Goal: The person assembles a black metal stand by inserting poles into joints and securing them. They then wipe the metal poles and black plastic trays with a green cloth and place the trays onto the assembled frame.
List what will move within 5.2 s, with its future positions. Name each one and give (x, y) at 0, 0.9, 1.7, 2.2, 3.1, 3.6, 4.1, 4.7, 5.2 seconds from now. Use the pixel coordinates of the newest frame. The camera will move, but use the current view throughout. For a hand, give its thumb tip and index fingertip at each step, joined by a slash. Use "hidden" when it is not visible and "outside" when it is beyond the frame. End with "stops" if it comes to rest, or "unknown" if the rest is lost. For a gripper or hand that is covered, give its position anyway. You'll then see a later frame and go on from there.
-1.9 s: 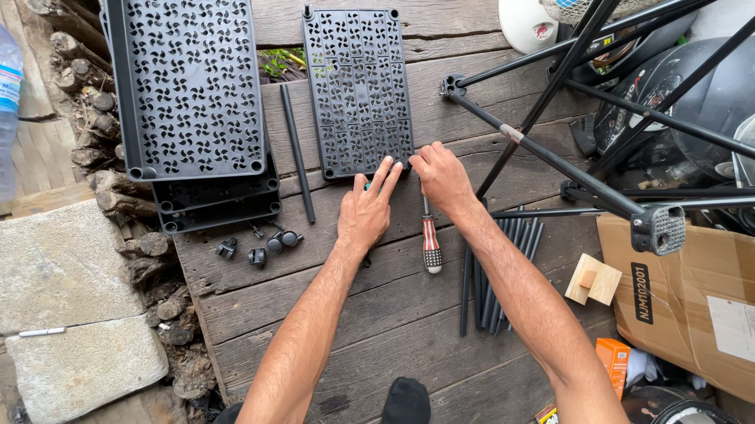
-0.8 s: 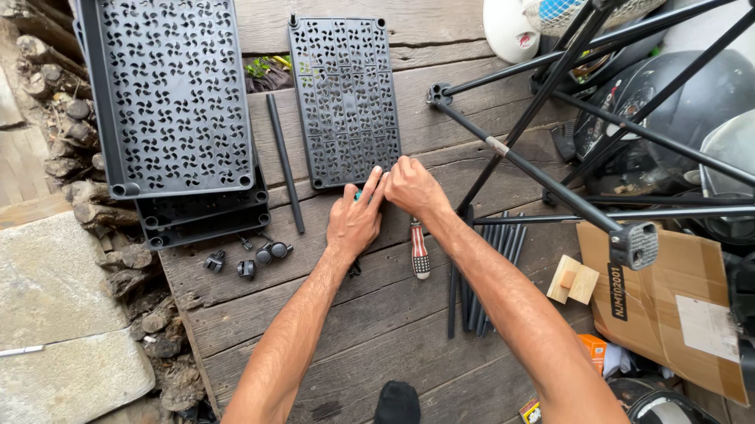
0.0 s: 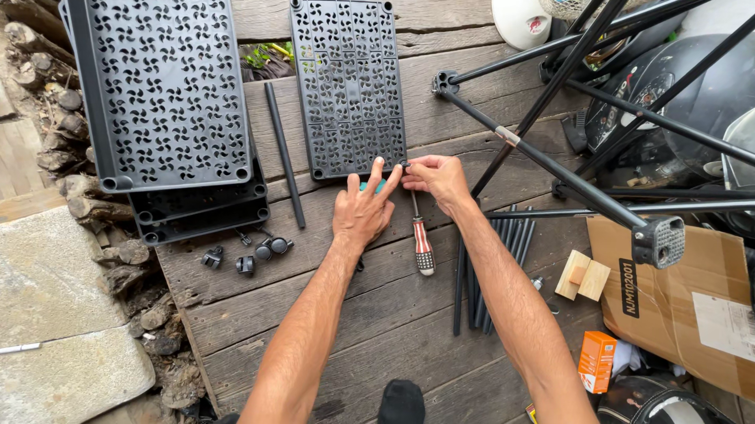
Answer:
green cloth: (372, 186) (368, 186) (367, 187) (372, 185) (223, 218) (234, 230) (266, 208) (306, 283) (727, 351)
small black connector pin: (243, 237) (243, 237) (243, 237) (243, 237) (262, 240) (267, 234) (275, 224) (405, 299) hidden
left hand: (383, 201)/(399, 167) (386, 192)/(400, 169) (386, 192)/(398, 169) (372, 202)/(392, 168) (220, 214)/(216, 202) (231, 222)/(227, 209) (265, 197)/(262, 197) (370, 166)/(333, 247) outside
right hand: (410, 165)/(407, 164) (404, 165)/(404, 166) (404, 165)/(404, 166) (406, 166)/(409, 168) (265, 233)/(274, 225) (259, 235)/(269, 227) (284, 217)/(291, 209) (412, 283)/(410, 269) outside/(747, 302)

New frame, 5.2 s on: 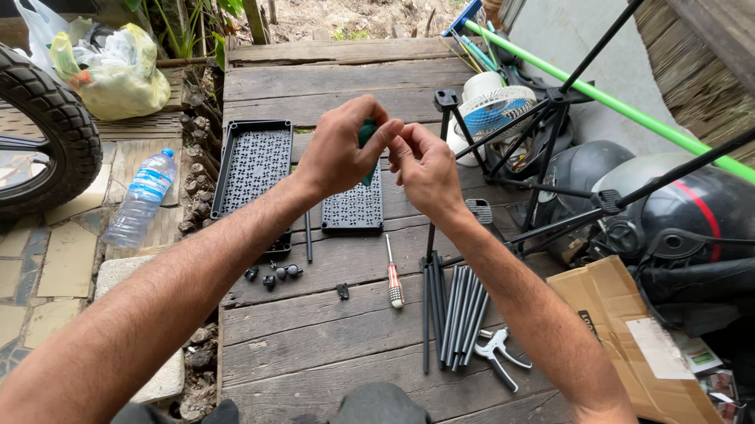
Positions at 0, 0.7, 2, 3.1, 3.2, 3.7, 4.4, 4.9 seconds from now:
green cloth: (367, 147) (405, 167) hidden (365, 166) stops
left hand: (397, 124)/(379, 126) (411, 108)/(404, 147) (387, 164)/(379, 140) (388, 162)/(380, 142) (388, 162)/(380, 142) (389, 163)/(380, 143) (390, 163)/(380, 144) (384, 158)/(379, 142)
right hand: (389, 136)/(386, 146) (420, 131)/(418, 141) (392, 148)/(390, 143) (395, 147)/(390, 142) (395, 148)/(391, 144) (392, 148)/(395, 149) (393, 153)/(395, 154) (391, 154)/(393, 155)

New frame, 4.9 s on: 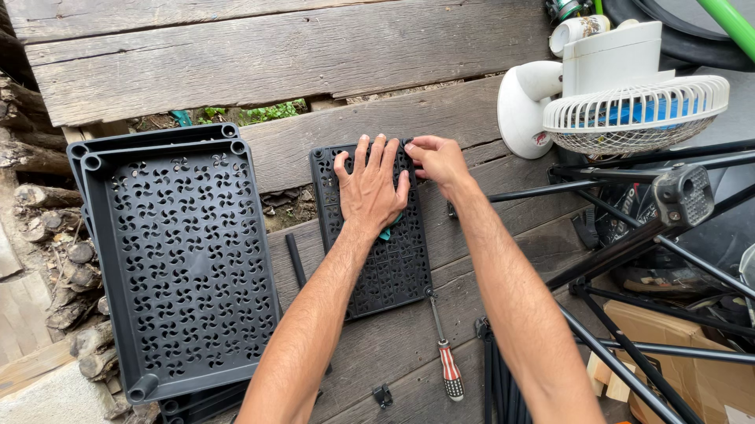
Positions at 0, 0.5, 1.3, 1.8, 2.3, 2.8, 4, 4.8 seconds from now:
green cloth: (386, 230) (386, 230) (386, 230) (386, 230) (386, 230) (386, 230) (422, 339) (368, 397)
left hand: (403, 174)/(391, 139) (402, 141)/(395, 139) (398, 143)/(391, 140) (404, 145)/(391, 142) (396, 148)/(389, 145) (393, 161)/(377, 137) (370, 340)/(370, 314) (290, 383)/(275, 383)
right hand: (407, 147)/(406, 143) (412, 142)/(410, 143) (412, 146)/(410, 147) (413, 147)/(411, 147) (408, 151)/(412, 159) (403, 191)/(415, 184) (406, 316)/(403, 294) (349, 381)/(345, 356)

